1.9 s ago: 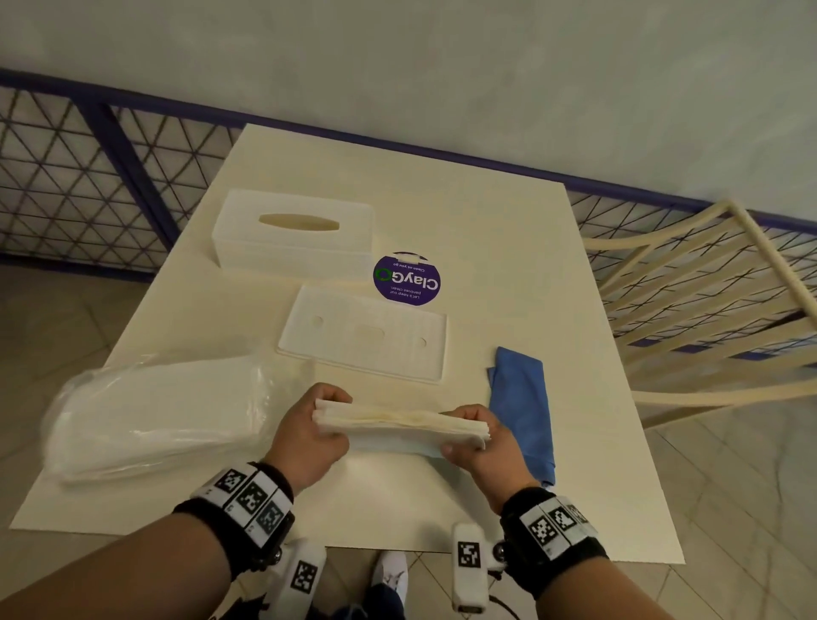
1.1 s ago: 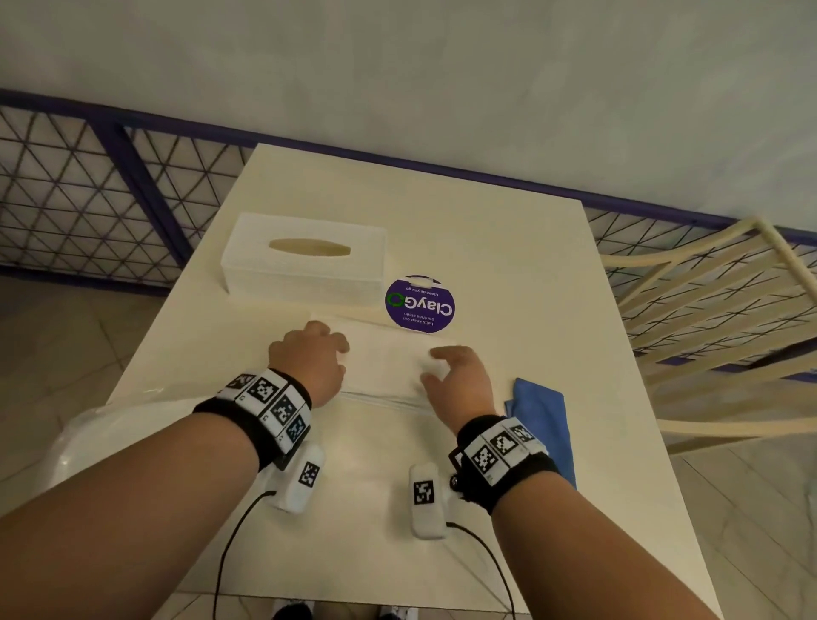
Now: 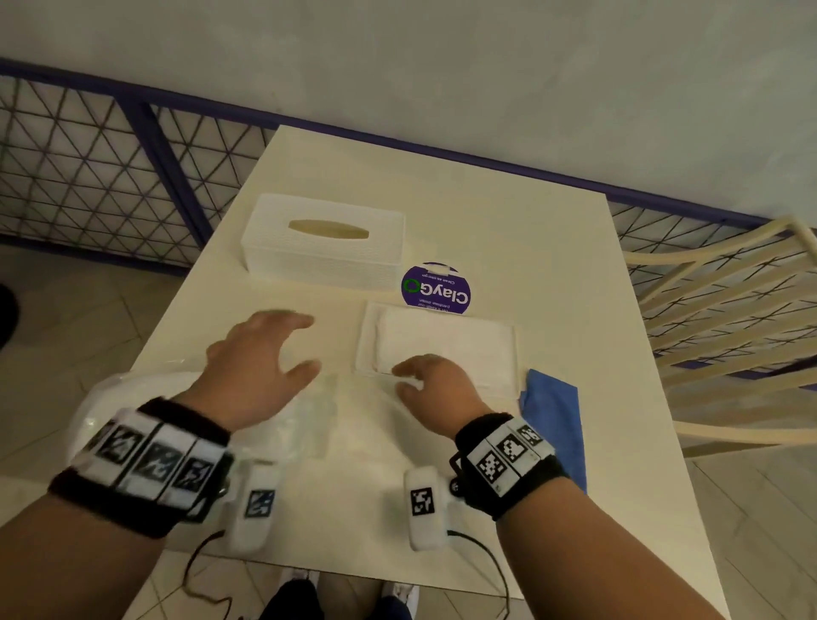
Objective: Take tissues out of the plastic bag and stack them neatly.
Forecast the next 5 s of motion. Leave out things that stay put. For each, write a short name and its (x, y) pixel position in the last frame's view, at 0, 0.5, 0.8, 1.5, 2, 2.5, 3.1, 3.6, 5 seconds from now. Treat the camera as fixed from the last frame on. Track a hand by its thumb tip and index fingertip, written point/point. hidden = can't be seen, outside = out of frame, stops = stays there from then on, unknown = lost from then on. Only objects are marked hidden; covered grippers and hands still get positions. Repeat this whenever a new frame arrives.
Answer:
white tissue stack: hidden hidden hidden (259, 399) (308, 398) (323, 408) (352, 407) (329, 405) (422, 424)
clear plastic bag: (179, 409) (149, 423) (124, 429) (132, 435) (150, 445) (169, 441) (173, 441) (167, 432) (182, 430)
left hand: (325, 361)/(317, 311) (234, 497)/(205, 372) (231, 498)/(203, 378) (237, 489)/(197, 378) (246, 493)/(206, 385) (272, 491)/(237, 390) (298, 475)/(271, 384) (284, 466)/(247, 390) (353, 376)/(331, 372)
right hand: (402, 383)/(393, 368) (304, 364)/(280, 364) (250, 390)/(279, 365) (298, 356)/(315, 362) (342, 394)/(363, 392) (377, 413)/(377, 409) (393, 397)/(412, 385) (360, 378)/(393, 363) (473, 401)/(477, 398)

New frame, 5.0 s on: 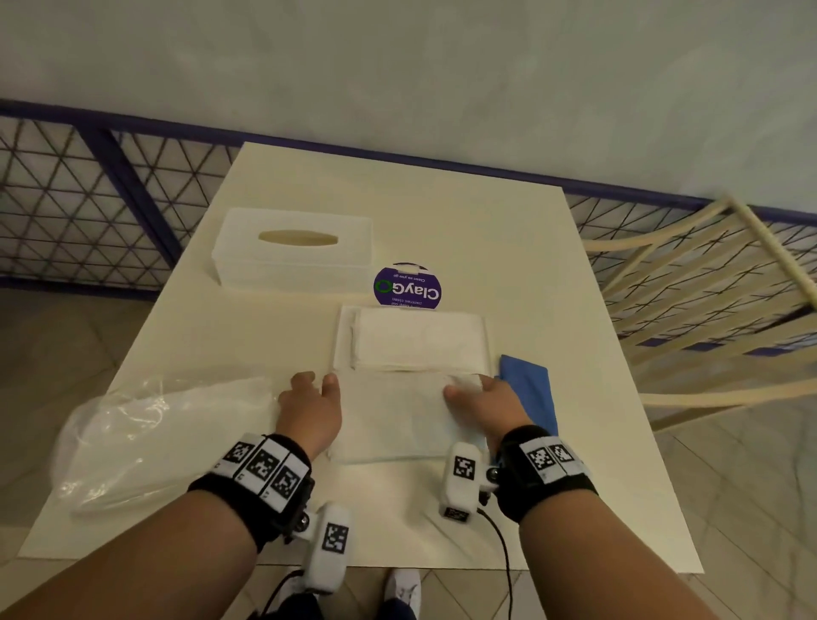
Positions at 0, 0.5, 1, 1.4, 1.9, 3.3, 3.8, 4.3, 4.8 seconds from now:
white tissue stack: (402, 415) (399, 416) (407, 420) (407, 410) (410, 403) (422, 394) (427, 333) (418, 331) (418, 331)
clear plastic bag: (166, 435) (166, 435) (166, 435) (166, 435) (166, 435) (166, 435) (166, 435) (166, 435) (179, 420)
left hand: (332, 375)/(311, 375) (372, 417)/(335, 394) (342, 442)/(347, 398) (348, 419)/(344, 385) (345, 410)/(340, 377) (361, 406)/(364, 373) (376, 332)/(355, 306) (358, 321)/(337, 298) (204, 411)/(185, 377)
right hand: (448, 389)/(453, 386) (426, 427)/(438, 409) (464, 442)/(459, 400) (455, 421)/(460, 407) (453, 421)/(461, 401) (471, 418)/(478, 393) (473, 338)/(495, 320) (471, 331)/(495, 311) (312, 393)/(298, 393)

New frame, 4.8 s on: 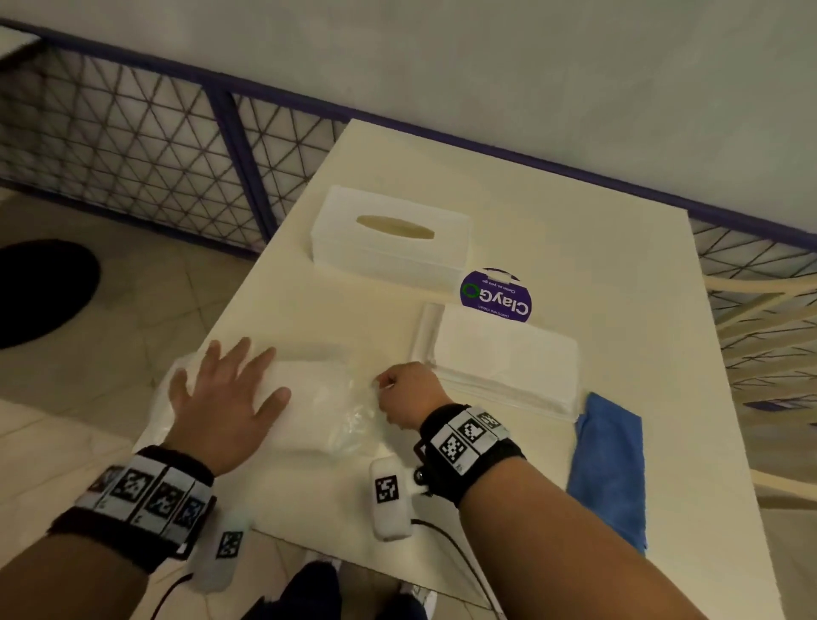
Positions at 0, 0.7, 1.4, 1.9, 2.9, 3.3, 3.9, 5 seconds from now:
white tissue stack: hidden (292, 402) (322, 391) (387, 392) (439, 410) (504, 398) (490, 420) (530, 336)
clear plastic bag: (271, 401) (240, 413) (255, 405) (270, 406) (248, 405) stops
left hand: (286, 389)/(271, 349) (268, 407)/(260, 361) (266, 394)/(251, 357) (269, 400)/(256, 370) (410, 421)/(391, 356) (439, 421)/(439, 341) (429, 426)/(435, 388) (473, 314)/(456, 269)
right hand: (387, 391)/(371, 386) (316, 383)/(331, 367) (363, 364)/(371, 371) (435, 363)/(445, 351) (493, 409)/(504, 402) (578, 434)/(608, 410) (532, 453)/(545, 411) (583, 344)/(605, 333)

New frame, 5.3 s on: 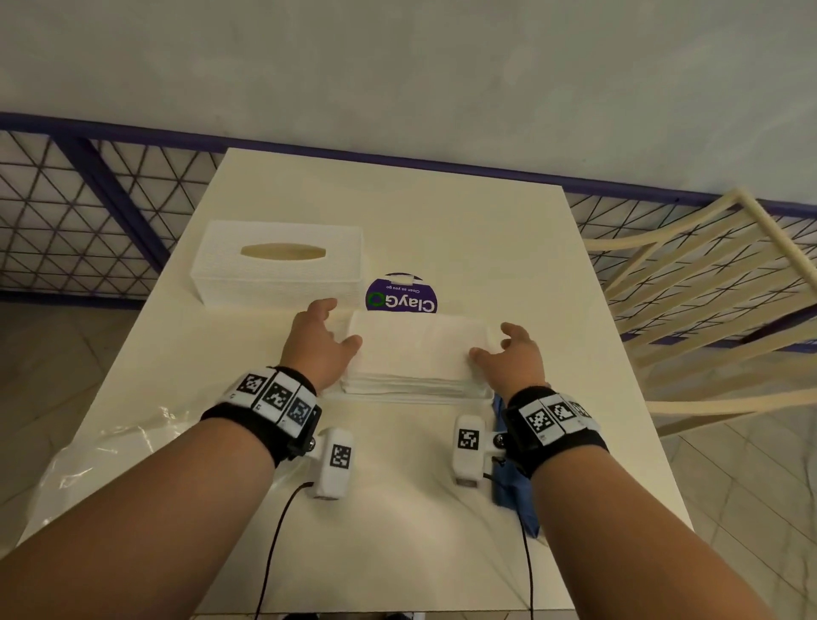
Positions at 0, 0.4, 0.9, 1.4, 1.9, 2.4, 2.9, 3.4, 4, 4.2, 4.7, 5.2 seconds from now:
white tissue stack: hidden hidden hidden hidden (200, 462) (302, 423) (393, 398) (404, 484) (391, 493) (391, 494) (381, 423) (374, 458)
clear plastic bag: (102, 460) (102, 460) (131, 476) (122, 485) (123, 495) (142, 494) (120, 494) stops
left hand: (360, 335)/(335, 299) (198, 420)/(201, 405) (178, 461)/(171, 418) (179, 464)/(168, 424) (170, 467)/(162, 427) (180, 473)/(159, 439) (292, 390)/(345, 447) (350, 407)/(366, 439) (367, 449)/(363, 409) (363, 461)/(366, 415) (352, 471)/(349, 414) (354, 478)/(360, 468)
right hand: (476, 345)/(502, 325) (326, 410)/(309, 409) (231, 426)/(252, 402) (228, 440)/(237, 435) (222, 448)/(220, 433) (351, 384)/(348, 371) (457, 369)/(449, 349) (455, 496)/(451, 457) (418, 519)/(420, 504) (407, 509)/(425, 464) (437, 437)/(431, 434) (404, 476)/(363, 421)

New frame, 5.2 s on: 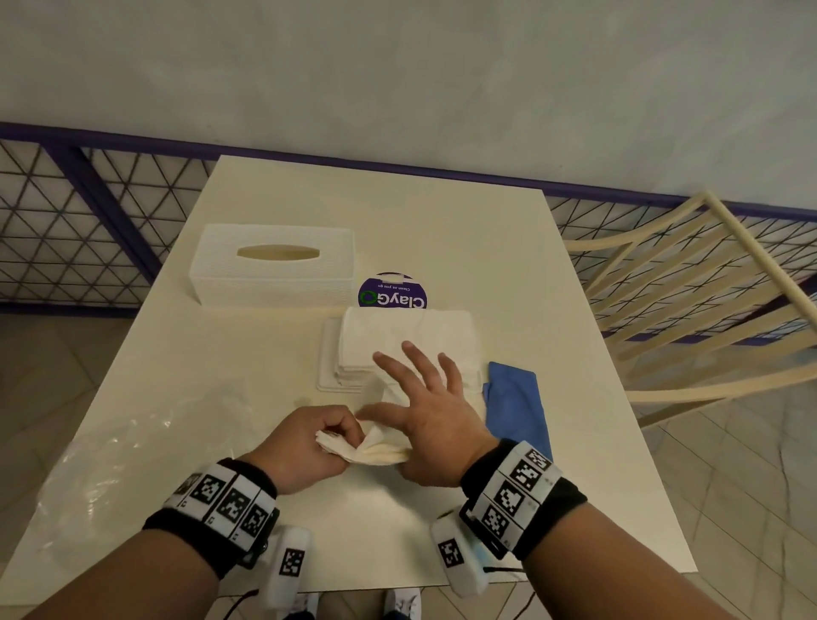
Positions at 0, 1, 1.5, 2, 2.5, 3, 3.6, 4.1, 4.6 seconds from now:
white tissue stack: (371, 441) (396, 412) (399, 426) (391, 421) (390, 424) (395, 411) (415, 322) (406, 332) (406, 332)
left hand: (353, 460)/(358, 449) (333, 432)/(329, 413) (352, 421)/(354, 405) (343, 401)/(342, 387) (338, 409)/(339, 389) (340, 429)/(344, 395) (366, 316)/(347, 291) (366, 326)/(337, 292) (397, 380)/(387, 331)
right hand: (400, 458)/(360, 407) (452, 407)/(450, 390) (457, 410)/(437, 398) (426, 494)/(434, 387) (421, 422)/(434, 389) (446, 430)/(450, 385) (462, 311)/(472, 307) (455, 321)/(483, 296) (424, 347)/(426, 318)

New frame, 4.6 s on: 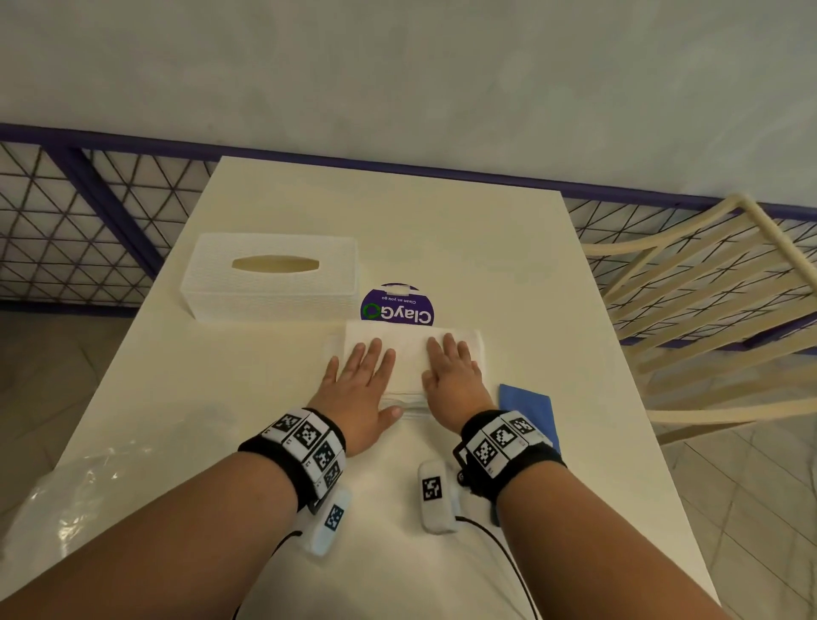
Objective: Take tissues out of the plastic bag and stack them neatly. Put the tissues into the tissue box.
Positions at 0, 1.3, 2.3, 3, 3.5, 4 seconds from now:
clear plastic bag: (77, 499) (111, 467) (334, 463) (371, 471) (449, 397) hidden
left hand: (398, 406)/(389, 351) (100, 446)/(101, 455) (289, 431)/(305, 435) (355, 442)/(359, 426) (334, 468)/(326, 409) unknown
right hand: (429, 369)/(432, 336) (178, 485)/(216, 493) (429, 413)/(407, 425) (405, 433)/(417, 427) (472, 424)/(494, 355) unknown

